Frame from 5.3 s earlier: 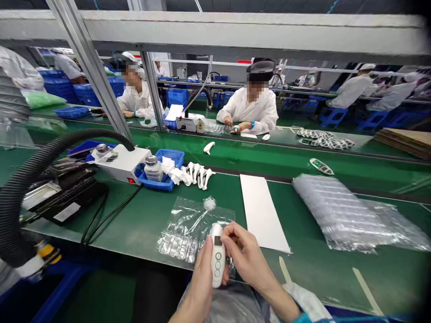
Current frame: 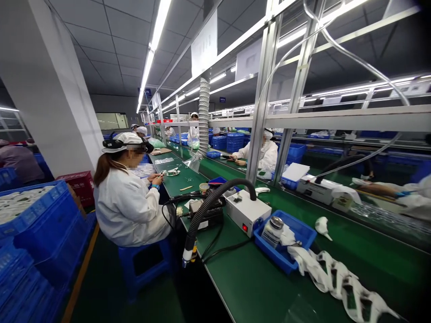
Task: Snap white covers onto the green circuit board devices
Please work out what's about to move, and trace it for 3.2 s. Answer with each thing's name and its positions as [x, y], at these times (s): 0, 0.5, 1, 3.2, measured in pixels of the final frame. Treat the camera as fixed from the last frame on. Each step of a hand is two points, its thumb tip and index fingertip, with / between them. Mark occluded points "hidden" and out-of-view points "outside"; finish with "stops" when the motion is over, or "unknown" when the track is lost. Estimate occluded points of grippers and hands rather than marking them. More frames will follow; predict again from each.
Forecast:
open device with green circuit board: hidden hidden outside [246, 277]

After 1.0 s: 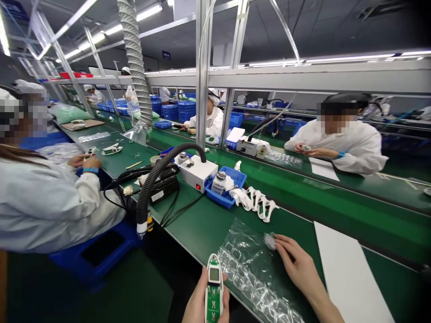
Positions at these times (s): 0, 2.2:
open device with green circuit board: [213, 289] [200, 225]
left hand: [207, 263]/[225, 276] [193, 212]/[207, 220]
right hand: [277, 246]/[272, 244] [288, 249]/[286, 246]

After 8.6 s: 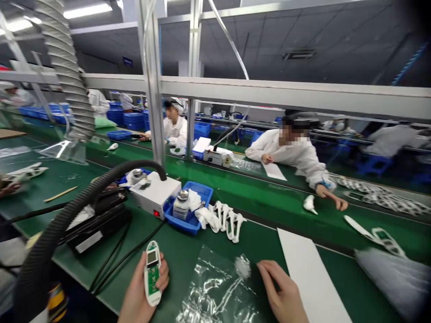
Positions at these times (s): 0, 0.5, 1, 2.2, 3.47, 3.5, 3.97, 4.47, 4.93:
open device with green circuit board: [153, 273] [167, 275] [181, 277] [183, 279] [183, 278] [182, 278] [183, 307] stops
right hand: [263, 270]/[259, 270] [266, 265]/[259, 270] [266, 268]/[258, 271] [249, 275]/[244, 272] outside outside outside outside outside

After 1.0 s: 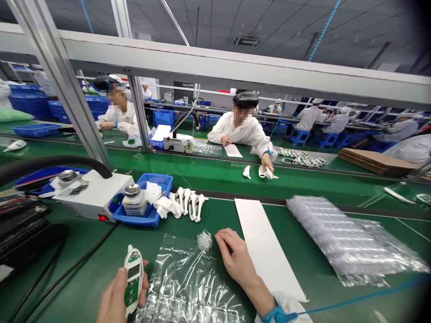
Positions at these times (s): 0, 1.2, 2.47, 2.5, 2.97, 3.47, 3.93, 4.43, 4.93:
open device with green circuit board: [133, 279] [133, 281] [132, 280] [132, 280] [132, 310] [130, 312] [133, 311] [187, 307] [239, 304]
left hand: [128, 266]/[142, 263] [128, 269]/[145, 268] [126, 268]/[144, 266] [127, 268]/[144, 266] [131, 298]/[146, 302] [130, 299]/[144, 310] [137, 294]/[152, 299] unknown
right hand: [220, 237]/[214, 242] [208, 248]/[204, 247] outside outside outside outside outside [303, 311]/[293, 299] [309, 292]/[309, 301]

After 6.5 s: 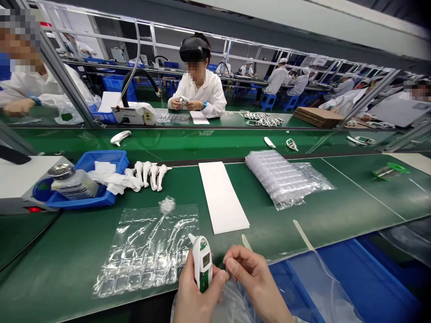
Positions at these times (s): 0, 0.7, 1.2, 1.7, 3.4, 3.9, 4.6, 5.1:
open device with green circuit board: [203, 263] [173, 260] [179, 258] [182, 258] hidden hidden outside outside
white cover with display window: [269, 142] [269, 142] [269, 142] [269, 142] [228, 141] [127, 240] outside outside
small clear plastic piece: [224, 263] [213, 213] [214, 202] [213, 199] hidden hidden hidden hidden
left hand: [224, 265]/[211, 256] [192, 252]/[185, 252] [195, 251]/[189, 251] [199, 252]/[192, 249] unknown
right hand: [227, 257]/[227, 270] [218, 208]/[218, 214] [220, 203]/[215, 204] [219, 200]/[217, 203] [226, 145]/[231, 143] [185, 211]/[182, 222] [132, 246]/[132, 254] [124, 255]/[126, 264]

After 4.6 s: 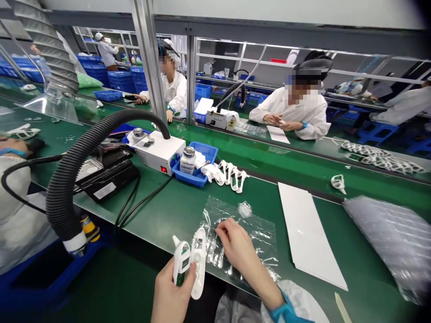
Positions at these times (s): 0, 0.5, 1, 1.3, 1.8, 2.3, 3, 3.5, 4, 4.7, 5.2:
open device with green circuit board: [181, 262] [181, 261] [181, 267] [184, 268] [185, 268] [183, 274] [173, 286] [165, 286] [53, 302] [63, 302] [84, 284]
white cover with display window: [199, 262] [158, 266] [163, 273] [175, 272] [177, 269] hidden hidden hidden outside outside hidden
clear display lens: hidden [213, 232] [203, 249] [205, 251] [206, 251] [205, 253] [197, 261] [188, 256] [69, 269] [78, 270] [111, 262]
left hand: [199, 259]/[195, 262] [195, 260]/[194, 263] [198, 267]/[195, 277] [201, 268]/[198, 277] [203, 269]/[199, 278] [202, 272]/[199, 281] [192, 283]/[189, 295] [180, 281]/[181, 278] [40, 284]/[75, 281] [50, 285]/[85, 273] [72, 268]/[100, 267]
right hand: [219, 228]/[218, 234] [217, 232]/[217, 240] [213, 241]/[215, 255] [212, 244]/[213, 256] [213, 245]/[214, 257] [207, 254]/[218, 262] [196, 261]/[207, 265] [182, 270]/[183, 278] [81, 253]/[78, 278] [83, 260]/[83, 277] [118, 261]/[111, 282]

